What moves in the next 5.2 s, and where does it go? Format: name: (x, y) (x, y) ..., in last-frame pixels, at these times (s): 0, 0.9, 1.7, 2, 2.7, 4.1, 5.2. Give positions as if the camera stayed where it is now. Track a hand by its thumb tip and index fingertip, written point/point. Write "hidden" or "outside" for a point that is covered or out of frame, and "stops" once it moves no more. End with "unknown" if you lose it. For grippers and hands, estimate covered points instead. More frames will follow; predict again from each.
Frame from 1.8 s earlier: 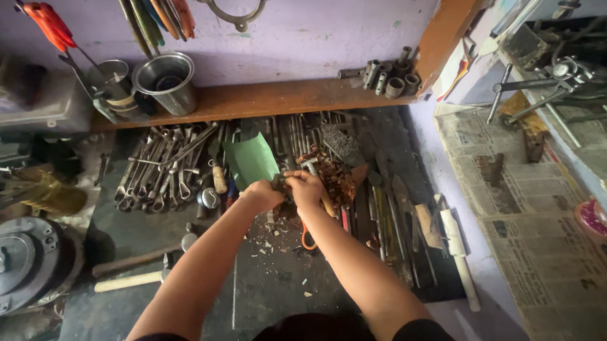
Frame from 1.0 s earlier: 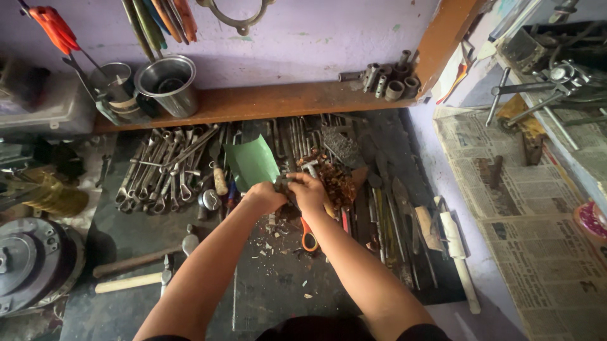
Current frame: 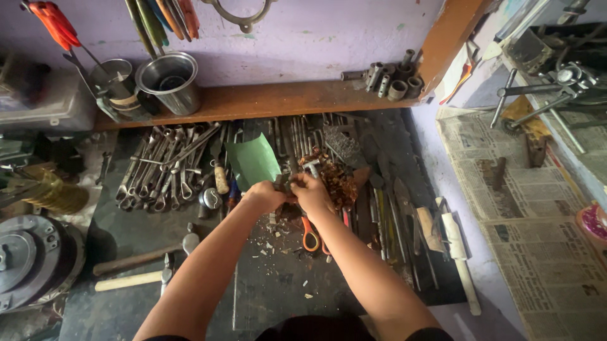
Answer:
right hand: (292, 185)/(290, 181) (292, 186)/(291, 179) (288, 196)/(287, 184) (288, 198)/(287, 185) (291, 182)/(288, 174) stops

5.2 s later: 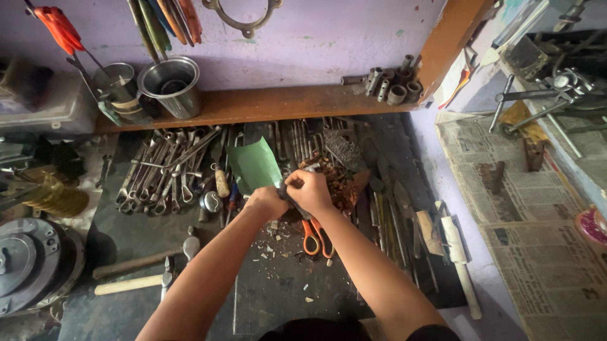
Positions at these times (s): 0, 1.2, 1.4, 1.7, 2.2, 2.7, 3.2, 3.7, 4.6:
round perforated metal stator: (283, 191) (279, 198) (279, 201) (278, 202) (276, 214) (275, 213) (273, 214) (271, 213) (268, 214)
orange-handled scissors: (309, 223) (309, 223) (309, 223) (309, 223) (309, 223) (309, 223) (305, 221) (322, 214) (308, 224)
left hand: (286, 202)/(277, 199) (288, 210)/(275, 199) (287, 209)/(276, 203) (287, 226)/(276, 195) (282, 202)/(275, 201) (276, 205)/(271, 202) (273, 208)/(270, 201) (268, 208)/(268, 201) (270, 200)/(267, 206)
right hand: (289, 186)/(289, 182) (334, 214)/(331, 202) (335, 212)/(331, 201) (335, 213)/(330, 203) (334, 215)/(331, 204) (336, 216)/(330, 206) (303, 237)/(305, 221) (333, 227)/(326, 219) (297, 209)/(301, 208)

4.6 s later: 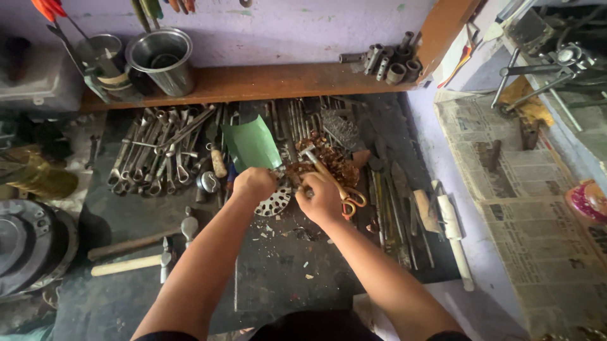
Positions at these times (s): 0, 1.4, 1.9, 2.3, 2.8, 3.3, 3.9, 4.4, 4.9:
round perforated metal stator: (270, 194) (277, 194) (272, 200) (272, 191) (275, 194) (284, 196) (273, 198) stops
small brown sandpaper piece: hidden hidden (288, 207) (316, 205) (319, 205) (320, 202) (318, 210) (305, 199) hidden
left hand: (272, 180)/(268, 187) (285, 174)/(275, 177) (283, 171)/(273, 178) (252, 190)/(252, 186) (255, 176)/(253, 173) (313, 183)/(290, 163) (289, 198)/(271, 171) (290, 174)/(273, 169) (286, 170)/(273, 170)
right hand: (301, 188)/(305, 187) (284, 216)/(278, 213) (299, 209)/(301, 206) (322, 197)/(324, 199) (327, 197)/(328, 199) (326, 193)/(327, 195) (323, 201)/(326, 203) (302, 189)/(304, 193) (282, 199)/(273, 189)

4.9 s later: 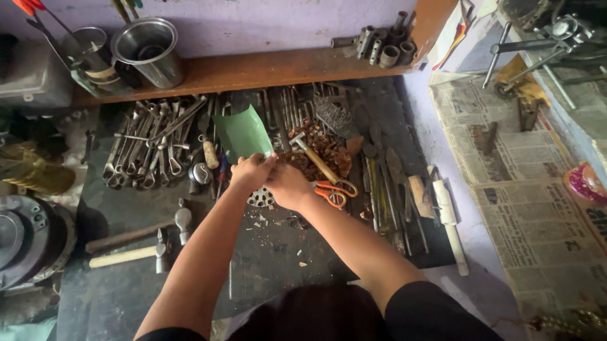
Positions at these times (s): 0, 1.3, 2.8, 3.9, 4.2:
right hand: (271, 185)/(261, 176) (270, 193)/(259, 187) (272, 192)/(262, 186) (263, 190)/(262, 182) (272, 192)/(271, 190)

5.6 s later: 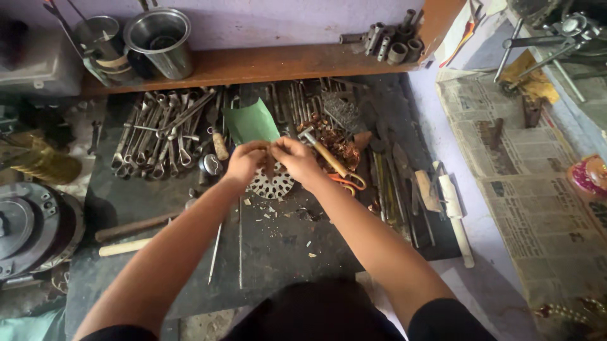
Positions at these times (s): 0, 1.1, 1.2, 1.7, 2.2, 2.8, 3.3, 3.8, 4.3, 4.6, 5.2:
left hand: (264, 151)/(272, 147) (289, 142)/(278, 153) (290, 141)/(279, 152) (296, 147)/(281, 155) (303, 152)/(287, 159) (303, 149)/(290, 157) (304, 150)/(290, 154) (301, 151)/(286, 155) (296, 150)/(280, 155) stops
right hand: (274, 151)/(271, 153) (275, 185)/(273, 167) (274, 186)/(273, 170) (272, 198)/(272, 174) (272, 206)/(275, 177) (268, 210)/(269, 180) (271, 202)/(272, 170) (266, 202)/(264, 170) (266, 203)/(268, 172) (265, 203)/(269, 168) (265, 207)/(266, 173)

